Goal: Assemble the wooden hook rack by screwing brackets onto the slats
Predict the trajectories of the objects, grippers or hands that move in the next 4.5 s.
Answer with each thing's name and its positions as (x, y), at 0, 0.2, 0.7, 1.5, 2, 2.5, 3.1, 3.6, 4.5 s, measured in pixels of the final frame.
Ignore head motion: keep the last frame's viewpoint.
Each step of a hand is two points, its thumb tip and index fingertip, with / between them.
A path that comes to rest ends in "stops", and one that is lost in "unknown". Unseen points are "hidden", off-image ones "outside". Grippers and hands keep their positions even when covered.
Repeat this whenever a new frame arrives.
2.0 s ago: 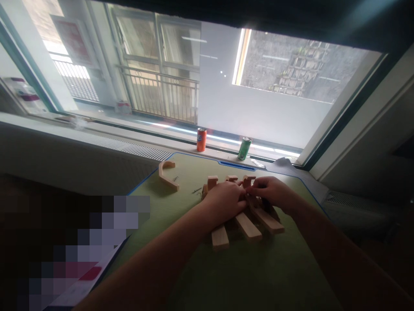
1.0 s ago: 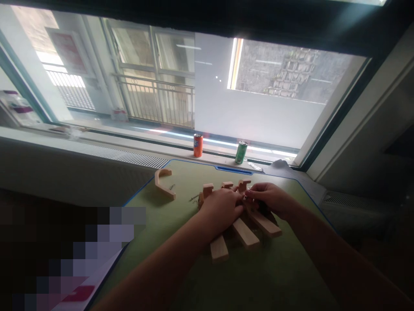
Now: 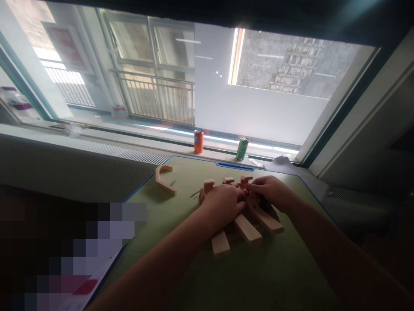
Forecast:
black-handled screwdriver: (265, 205) (266, 206) (267, 207) (268, 208) (269, 211) (271, 210) (273, 211) (283, 233) (270, 185)
wooden hook rack with curved brackets: (242, 215) (243, 216) (243, 218) (243, 216) (243, 216) (243, 216) (242, 216) (234, 220) (236, 220)
left hand: (248, 202)/(247, 197) (247, 203)/(245, 201) (249, 203)/(249, 198) (243, 196)/(246, 194) (243, 196)/(246, 193) (244, 197)/(246, 193) (241, 197)/(247, 191) (235, 205)/(249, 204) (243, 208)/(249, 206)
right hand: (247, 186)/(250, 194) (246, 191)/(250, 196) (249, 189)/(251, 195) (248, 192)/(252, 196) (248, 192)/(251, 196) (250, 193)/(249, 194) (250, 193)/(250, 195) (270, 204)/(267, 202) (279, 180)/(278, 160)

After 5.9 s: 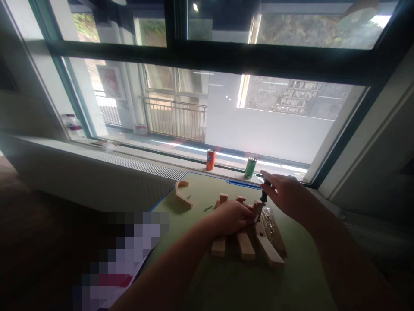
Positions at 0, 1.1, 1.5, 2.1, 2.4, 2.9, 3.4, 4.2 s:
right hand: (264, 187)/(259, 173) (270, 189)/(272, 191) (270, 188)/(261, 182) (272, 186)/(261, 177) (266, 188)/(261, 185) (267, 189)/(262, 182) (265, 191)/(269, 192) (262, 191)/(260, 180)

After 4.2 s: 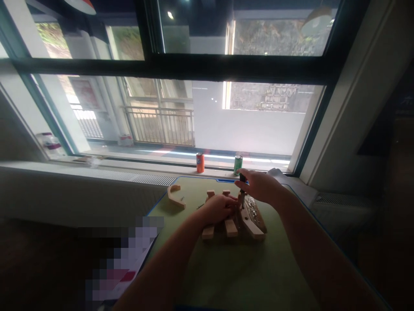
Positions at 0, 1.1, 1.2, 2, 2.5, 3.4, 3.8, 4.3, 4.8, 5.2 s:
black-handled screwdriver: (243, 184) (242, 191) stops
right hand: (239, 183)/(238, 174) (238, 183)/(239, 182) (237, 185)/(243, 183) (240, 179)/(239, 180) (241, 181)/(237, 176) (238, 182)/(249, 182) (243, 181)/(242, 178) (237, 182)/(245, 180) (235, 181)/(242, 181) (240, 180)/(240, 178)

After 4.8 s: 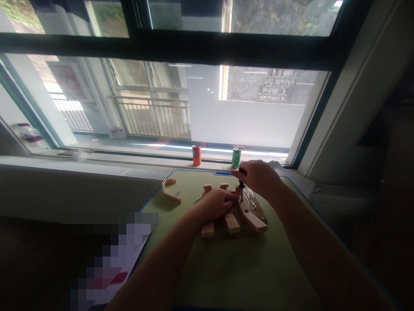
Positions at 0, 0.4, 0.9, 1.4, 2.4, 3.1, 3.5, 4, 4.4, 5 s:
right hand: (234, 173)/(242, 172) (240, 172)/(240, 170) (241, 169)/(239, 167) (239, 169)/(238, 169) (243, 168)/(246, 170) (245, 171)/(247, 175) (243, 171)/(242, 173) (239, 174)/(239, 170) (242, 170)/(247, 172) (240, 173)/(243, 174)

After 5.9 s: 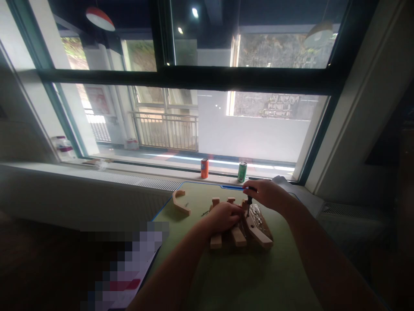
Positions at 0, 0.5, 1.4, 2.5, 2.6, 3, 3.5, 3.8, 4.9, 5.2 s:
black-handled screwdriver: (250, 198) (252, 197) (261, 173) (273, 204) (270, 203) (266, 202) stops
left hand: (241, 218)/(249, 216) (241, 218)/(247, 215) (239, 216)/(246, 214) (239, 214)/(246, 211) (240, 214)/(245, 213) (240, 211)/(242, 213) (203, 189)/(207, 189) (209, 205)/(208, 203) (253, 222)/(257, 224) (256, 224)/(261, 223)
right hand: (245, 191)/(246, 188) (247, 189)/(250, 189) (268, 171)/(268, 171) (274, 207)/(274, 206) (271, 208)/(271, 205) stops

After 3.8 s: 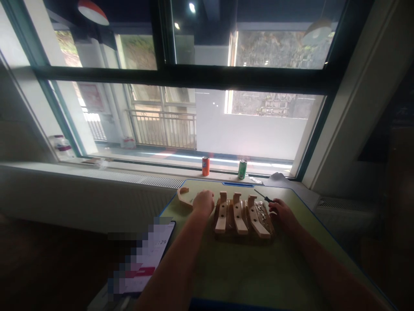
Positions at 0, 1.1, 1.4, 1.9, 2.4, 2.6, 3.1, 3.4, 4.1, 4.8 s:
black-handled screwdriver: (267, 199) (264, 200) (265, 199) (266, 197) (265, 199) (265, 200) (265, 199) (268, 202) (268, 186) (261, 190)
left hand: (213, 200)/(212, 198) (256, 213)/(259, 215) (259, 215)/(263, 214) (259, 217)/(260, 215) (255, 214)/(255, 210) (257, 216)/(258, 212) stops
right hand: (270, 203)/(272, 201) (269, 201)/(270, 201) (268, 201)/(269, 201) (270, 200)/(270, 200) (268, 201)/(270, 201) (268, 201)/(270, 200) (270, 201)/(269, 200) (272, 199)/(271, 200) (267, 182)/(263, 168) (261, 189)/(256, 180)

